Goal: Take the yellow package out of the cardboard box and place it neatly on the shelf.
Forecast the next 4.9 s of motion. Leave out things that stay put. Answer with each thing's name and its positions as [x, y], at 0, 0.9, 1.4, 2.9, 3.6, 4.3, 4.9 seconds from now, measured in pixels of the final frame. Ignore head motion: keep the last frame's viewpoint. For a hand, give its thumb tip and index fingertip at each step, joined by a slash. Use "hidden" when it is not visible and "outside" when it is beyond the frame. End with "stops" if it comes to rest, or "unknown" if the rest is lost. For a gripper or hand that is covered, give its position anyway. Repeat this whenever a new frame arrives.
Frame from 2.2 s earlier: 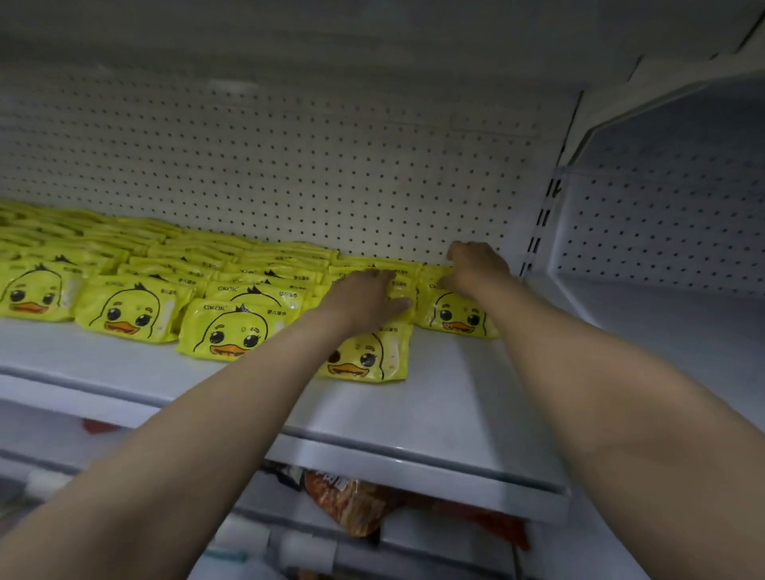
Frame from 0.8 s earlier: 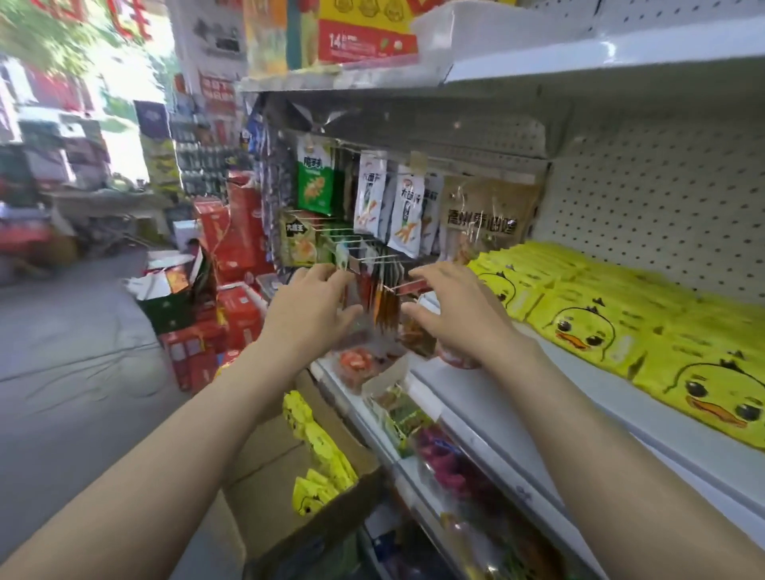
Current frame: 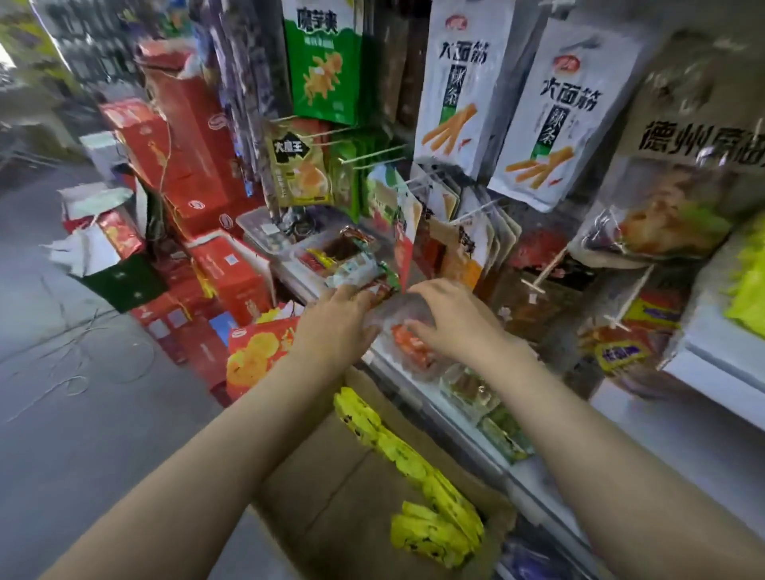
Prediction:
yellow duck wipes pack: hidden [360, 417] [351, 429] outside hidden hidden hidden
yellow duck wipes pack: hidden [393, 439] [396, 462] outside hidden hidden hidden
left hand: [379, 322]/[371, 292] [353, 426]/[359, 412] [341, 434]/[340, 425] outside unknown
right hand: [405, 317]/[409, 285] [387, 457]/[398, 446] [402, 481]/[407, 462] unknown

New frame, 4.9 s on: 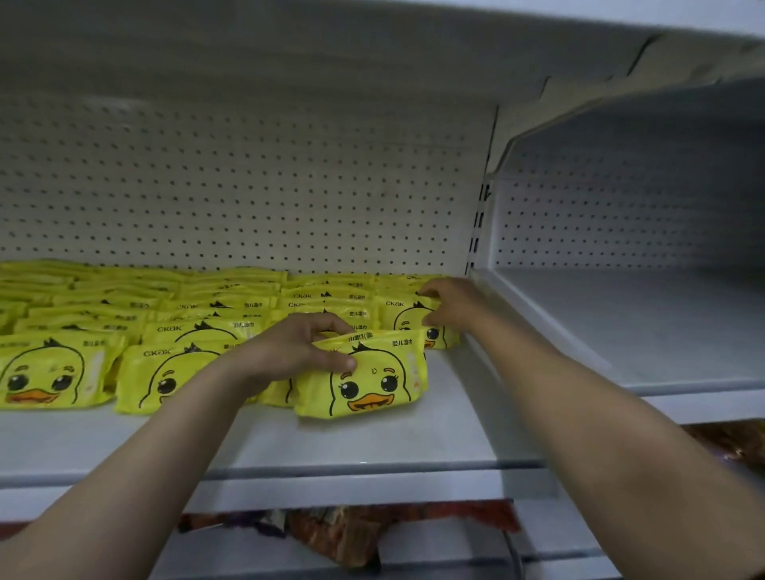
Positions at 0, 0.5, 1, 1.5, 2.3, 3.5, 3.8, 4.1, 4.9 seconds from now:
yellow duck wipes pack: [362, 374] [387, 349] [433, 330] [428, 337] [424, 334] hidden hidden hidden hidden
left hand: [360, 366]/[358, 337] [383, 336]/[379, 323] [381, 348]/[366, 314] [379, 358]/[360, 335] [380, 357]/[359, 333] unknown
right hand: [426, 322]/[421, 291] [390, 343]/[383, 313] [439, 332]/[442, 300] [429, 339]/[431, 305] [430, 332]/[435, 302] outside unknown

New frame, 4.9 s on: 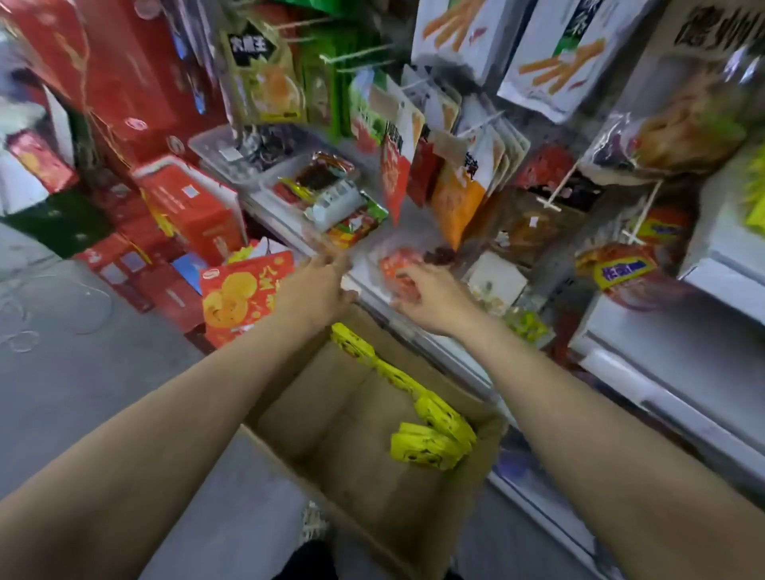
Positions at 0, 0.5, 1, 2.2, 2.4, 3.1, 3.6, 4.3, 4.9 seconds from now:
yellow duck wipes pack: [422, 451] [422, 451] [411, 444] [370, 436] [385, 423] outside outside hidden outside
yellow duck wipes pack: [428, 434] [428, 434] [421, 430] [432, 438] [450, 431] outside outside hidden outside
left hand: [352, 291]/[349, 265] [393, 411]/[384, 402] [412, 460]/[408, 440] [368, 440]/[368, 437] [383, 417]/[384, 418] outside/[728, 572] outside unknown
right hand: [390, 302]/[397, 275] [419, 434]/[428, 420] [419, 433]/[424, 427] [423, 442]/[437, 435] [442, 439]/[451, 434] outside outside unknown

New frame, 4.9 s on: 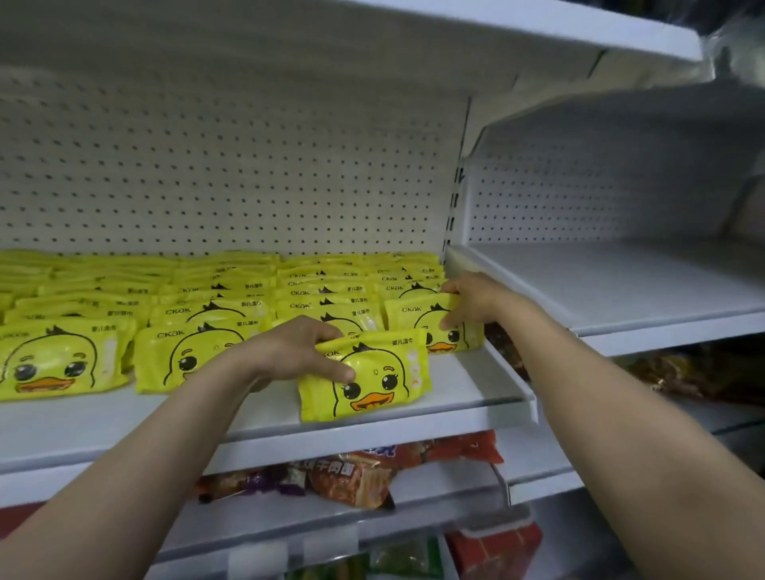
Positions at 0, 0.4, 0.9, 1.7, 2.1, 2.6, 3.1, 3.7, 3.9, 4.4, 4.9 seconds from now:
yellow duck wipes pack: [365, 375] [386, 376] [431, 357] [434, 322] stops
yellow duck wipes pack: [433, 323] [425, 311] [437, 300] hidden hidden hidden hidden hidden hidden hidden hidden
left hand: [357, 374]/[350, 339] [383, 377]/[367, 352] [420, 347]/[402, 334] [382, 353]/[373, 310] [381, 354]/[371, 311] [343, 345]/[328, 296] outside unknown
right hand: [438, 330]/[437, 303] [434, 314]/[435, 278] [430, 353]/[421, 330] [435, 325]/[431, 288] [432, 324]/[427, 289] [401, 317]/[402, 275] outside unknown

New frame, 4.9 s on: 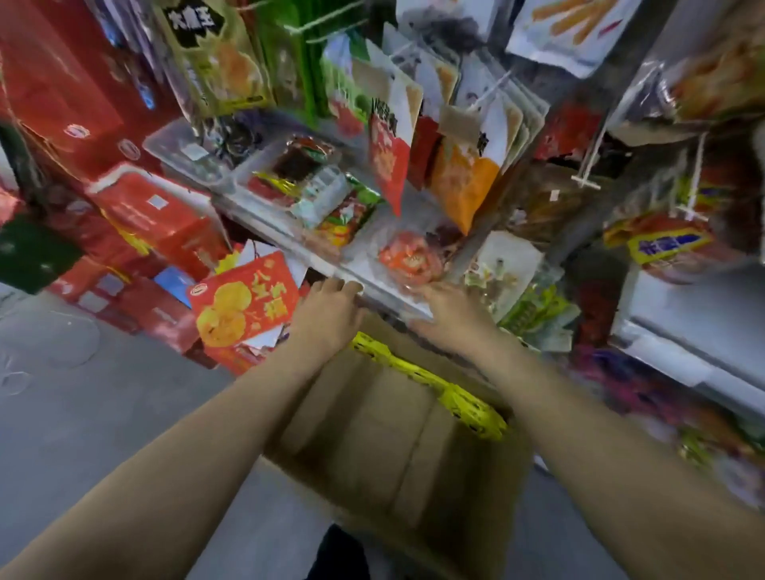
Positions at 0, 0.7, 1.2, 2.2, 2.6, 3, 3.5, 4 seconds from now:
yellow duck wipes pack: [372, 348] [372, 348] [365, 356] [505, 449] outside outside outside hidden
yellow duck wipes pack: [417, 373] [417, 373] [401, 390] [575, 467] outside outside hidden hidden
left hand: [362, 313]/[356, 291] [361, 353]/[360, 325] [362, 343]/[364, 341] [523, 482]/[501, 437] outside outside outside unknown
right hand: [405, 320]/[410, 289] [402, 391]/[419, 369] [405, 397]/[409, 395] [581, 473]/[589, 465] outside outside unknown

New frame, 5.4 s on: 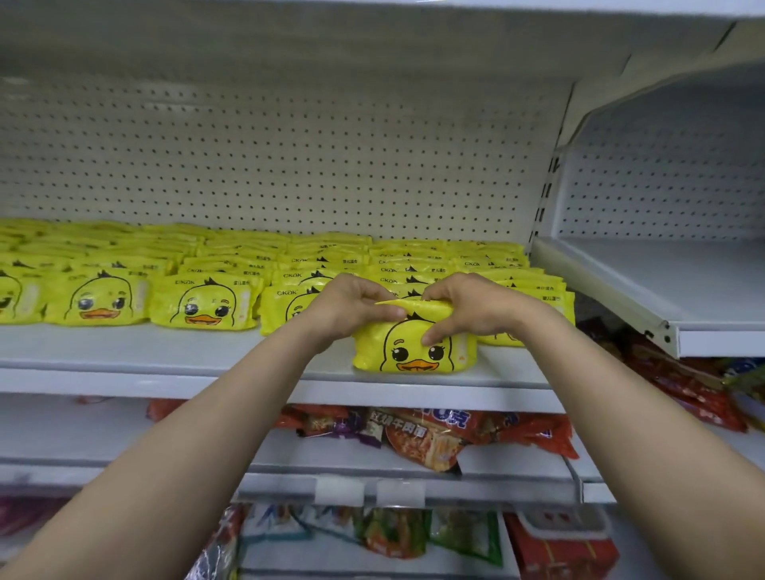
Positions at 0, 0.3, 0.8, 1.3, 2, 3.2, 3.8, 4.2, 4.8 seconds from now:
yellow duck wipes pack: [415, 338] [403, 322] [417, 322] [412, 321] [413, 327] hidden hidden hidden hidden
left hand: [406, 316]/[397, 308] [393, 296]/[391, 292] [346, 335]/[344, 298] [349, 337]/[345, 299] [282, 322]/[265, 282] outside outside outside outside
right hand: [419, 341]/[418, 294] [408, 325]/[415, 304] [422, 323]/[420, 284] [403, 332]/[406, 282] [347, 288]/[349, 251] outside outside outside outside

